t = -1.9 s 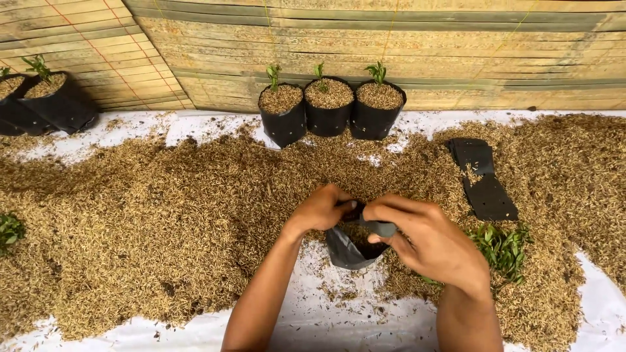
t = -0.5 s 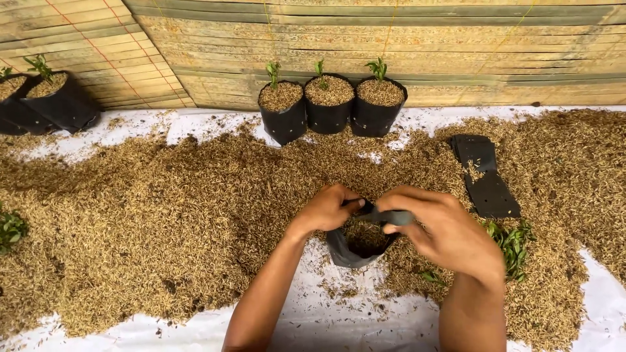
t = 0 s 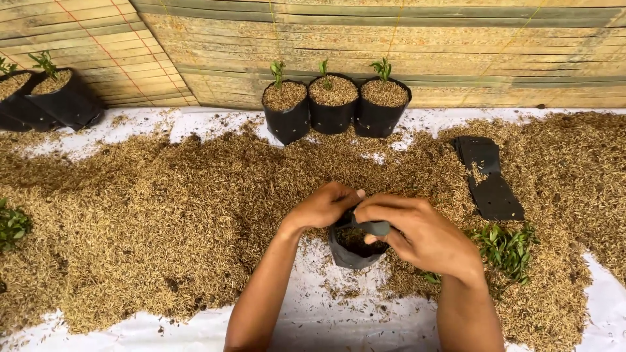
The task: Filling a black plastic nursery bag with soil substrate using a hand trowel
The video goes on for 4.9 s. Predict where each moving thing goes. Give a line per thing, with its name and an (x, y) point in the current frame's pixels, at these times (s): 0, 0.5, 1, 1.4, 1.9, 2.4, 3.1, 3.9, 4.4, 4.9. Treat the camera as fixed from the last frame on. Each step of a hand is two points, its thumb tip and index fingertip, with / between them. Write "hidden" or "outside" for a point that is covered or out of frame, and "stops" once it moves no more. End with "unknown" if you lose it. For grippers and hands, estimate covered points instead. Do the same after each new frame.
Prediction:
dark green hand trowel: (366, 228) (368, 231) (380, 213) (370, 213) (367, 227) (376, 229) (379, 239) (383, 253) (387, 236) (382, 232)
left hand: (362, 198)/(361, 218) (360, 200)/(363, 211) (355, 213)/(362, 206) (352, 211)/(361, 207) (359, 212)/(366, 207) (362, 216)/(369, 213) (365, 220)/(372, 212) (383, 220)/(393, 217) stops
right hand: (381, 230)/(355, 229) (386, 235)/(361, 233) (397, 219)/(374, 215) (385, 221)/(360, 217) (387, 231)/(354, 230) (397, 235)/(362, 235) (403, 242)/(370, 240) (411, 256)/(375, 253) (413, 242)/(377, 237) (403, 236)/(371, 232)

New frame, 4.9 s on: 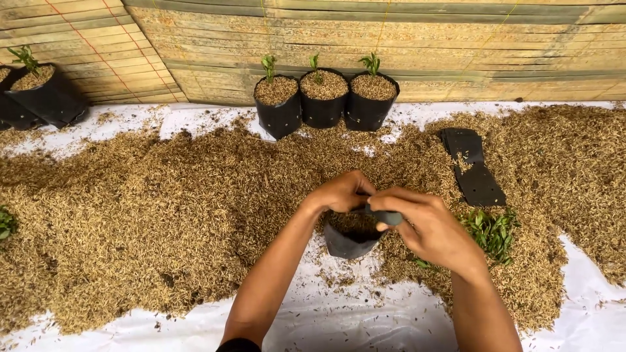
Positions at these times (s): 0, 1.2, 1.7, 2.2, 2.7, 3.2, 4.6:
dark green hand trowel: (378, 214) (369, 229) (367, 214) (376, 203) (383, 221) (406, 154) (382, 174)
left hand: (375, 205)/(385, 203) (337, 161)/(379, 191) (339, 162)/(380, 191) (345, 164)/(380, 194) (346, 164)/(377, 196) (319, 154)/(340, 168) (302, 155)/(312, 170)
right hand: (398, 218)/(368, 214) (396, 229)/(364, 228) (395, 215)/(361, 211) (399, 209)/(371, 202) (409, 226)/(378, 218) (418, 158)/(427, 150) (406, 191)/(399, 183)

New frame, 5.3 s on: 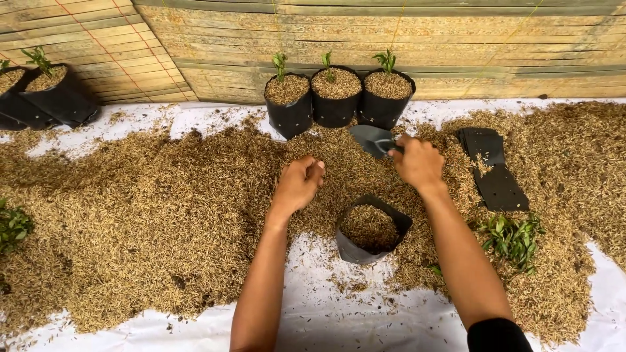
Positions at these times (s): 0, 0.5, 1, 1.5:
dark green hand trowel: (385, 144) (392, 153) (419, 165) (374, 159)
left hand: (322, 169)/(325, 179) (323, 166)/(330, 176) (343, 179)/(374, 198) (340, 185)/(375, 203)
right hand: (393, 155)/(396, 152) (407, 163)/(402, 159) (441, 174)/(439, 169) (383, 168)/(379, 168)

